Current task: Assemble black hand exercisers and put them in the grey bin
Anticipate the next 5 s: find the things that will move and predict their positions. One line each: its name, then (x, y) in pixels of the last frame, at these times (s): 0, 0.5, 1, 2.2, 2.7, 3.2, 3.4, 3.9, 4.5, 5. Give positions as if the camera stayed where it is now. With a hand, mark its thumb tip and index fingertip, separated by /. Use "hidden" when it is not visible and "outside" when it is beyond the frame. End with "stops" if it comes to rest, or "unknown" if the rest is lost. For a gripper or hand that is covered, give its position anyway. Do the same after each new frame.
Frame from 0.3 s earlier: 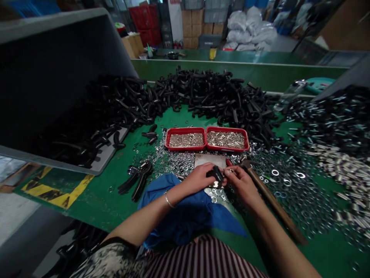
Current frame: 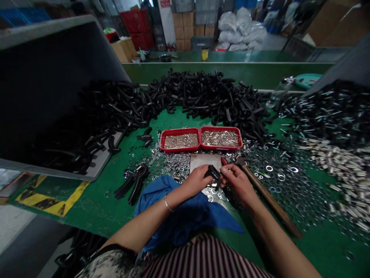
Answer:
black exerciser handle with spring socket: (213, 173) (213, 178) (206, 163) (202, 188) (202, 168) (205, 166) (203, 164) (206, 161) (211, 167) (206, 167)
small silver metal sleeve: (224, 169) (227, 169) (225, 164) (214, 166) (202, 148) (197, 152) (196, 152) (200, 155) (210, 162) (195, 150)
left hand: (211, 177)/(213, 176) (209, 175)/(214, 173) (205, 169)/(209, 155) (214, 176)/(219, 179) (208, 150)/(206, 151) (205, 152)/(206, 154) (202, 152)/(206, 154) (205, 154)/(206, 155) (215, 165)/(215, 166) (202, 150)/(203, 152)
right hand: (222, 170)/(222, 171) (221, 170)/(221, 169) (221, 165)/(221, 163) (211, 168)/(211, 170) (270, 160)/(269, 162) (268, 159)/(270, 161) (265, 153)/(265, 155) (211, 158)/(209, 160) (213, 167)/(213, 173) (293, 156)/(292, 156)

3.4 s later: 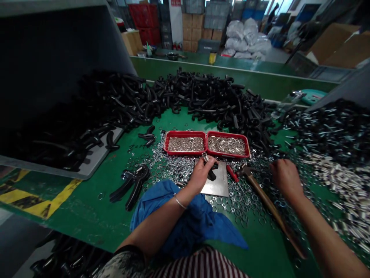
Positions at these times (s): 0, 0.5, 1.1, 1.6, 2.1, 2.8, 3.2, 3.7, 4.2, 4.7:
black exerciser handle with spring socket: (212, 172) (215, 169) (221, 176) (215, 176) (215, 177) (215, 180) (213, 178) (216, 171) (213, 182) (218, 184)
small silver metal sleeve: (205, 158) (209, 162) (220, 171) (204, 155) (207, 157) (213, 159) (212, 159) (211, 159) (214, 162) (216, 165)
left hand: (212, 159)/(214, 161) (215, 162)/(215, 162) (226, 174)/(225, 175) (212, 157)/(211, 159) unknown
right hand: (272, 164)/(272, 166) (221, 166)/(217, 168) (224, 177)/(222, 182) (300, 170)/(299, 170) (272, 167)/(273, 164) (228, 178)/(229, 174) (224, 177)/(225, 175) (218, 175)/(219, 178) (219, 175)/(215, 184) (223, 180)/(221, 190)

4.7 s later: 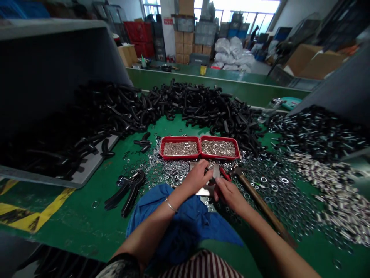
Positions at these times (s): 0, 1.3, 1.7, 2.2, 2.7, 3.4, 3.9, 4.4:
wooden-handled hammer: (260, 202) (265, 209) (264, 211) (237, 189) (260, 185) (260, 194) stops
black exerciser handle with spring socket: (212, 183) (208, 179) (207, 181) (207, 181) (208, 175) (211, 181) (211, 175) (210, 180)
small silver metal sleeve: (210, 166) (216, 177) (214, 177) (216, 178) (214, 166) (215, 164) stops
left hand: (212, 170)/(212, 171) (210, 167)/(207, 168) (211, 171)/(206, 172) (210, 190)/(207, 165) (213, 183)/(202, 163) (202, 130)/(199, 117) (209, 123)/(209, 113) (176, 135)/(176, 131)
right hand: (216, 179)/(215, 189) (251, 187)/(248, 189) (252, 188)/(246, 189) (236, 189)/(231, 183) (248, 174)/(244, 171) (217, 162)/(214, 167) (214, 163)/(210, 169) (216, 162)/(212, 166)

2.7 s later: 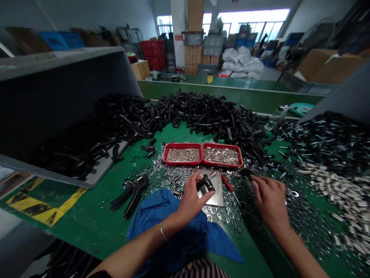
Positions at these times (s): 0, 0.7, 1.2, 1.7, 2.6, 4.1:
black exerciser handle with spring socket: (206, 183) (210, 190) (210, 186) (209, 189) (212, 199) (218, 199)
curved black exerciser handle: hidden hidden hidden hidden (193, 182) (201, 198)
left hand: (212, 191)/(201, 171) (205, 138)/(202, 125) (213, 131)/(213, 121) (180, 143)/(180, 138) (179, 199)/(177, 196) (209, 174)/(213, 179)
right hand: (247, 184)/(245, 181) (216, 171)/(214, 175) (214, 171)/(210, 177) (216, 171)/(212, 174) (223, 179)/(215, 183) (215, 178)/(218, 185)

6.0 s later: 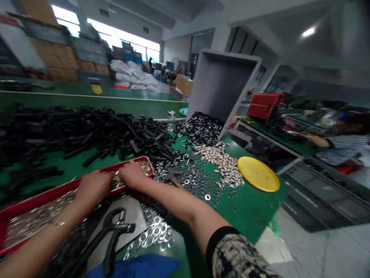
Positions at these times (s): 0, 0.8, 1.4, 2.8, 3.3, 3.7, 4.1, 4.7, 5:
wooden-handled hammer: (179, 185) (179, 185) (179, 185) (112, 254) (180, 206) (159, 214) stops
red-handled screwdriver: hidden hidden hidden (132, 209) (132, 209) (131, 207) (90, 210) (74, 227) (54, 224)
black exerciser handle with spring socket: (112, 246) (112, 246) (110, 245) (121, 231) (122, 236) (125, 231) (128, 229) (126, 232) (129, 228)
curved black exerciser handle: (91, 249) (91, 249) (98, 233) hidden (108, 241) (106, 241) (110, 243) stops
left hand: (113, 179)/(115, 183) (107, 177)/(110, 175) (106, 217)/(101, 225) (117, 238)/(91, 218) (109, 232)/(98, 212) (109, 236)/(105, 219) (113, 232)/(109, 216) (113, 236)/(108, 216) (112, 236)/(108, 216)
right hand: (124, 172)/(126, 173) (127, 202)/(127, 202) (123, 205)/(124, 207) (133, 226)/(125, 214) (176, 183)/(177, 184) (144, 202)/(150, 198) (115, 196)/(122, 193) (97, 220)/(110, 210) (91, 198)/(102, 205)

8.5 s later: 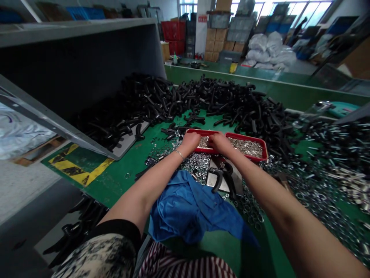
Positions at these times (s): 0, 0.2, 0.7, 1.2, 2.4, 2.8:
black exerciser handle with spring socket: (230, 183) (230, 183) (230, 185) (230, 185) (235, 186) (242, 184)
curved black exerciser handle: (219, 180) (219, 180) (217, 180) (218, 181) (223, 183) (230, 174)
left hand: (197, 139)/(197, 140) (197, 138)/(198, 137) (195, 137)/(196, 136) (200, 139)/(200, 140) (227, 171)/(225, 169) (237, 190)/(234, 190)
right hand: (211, 143)/(210, 144) (211, 141)/(210, 141) (229, 168)/(230, 169) (227, 172)/(226, 174) (237, 219)/(229, 213) (249, 200)/(237, 198)

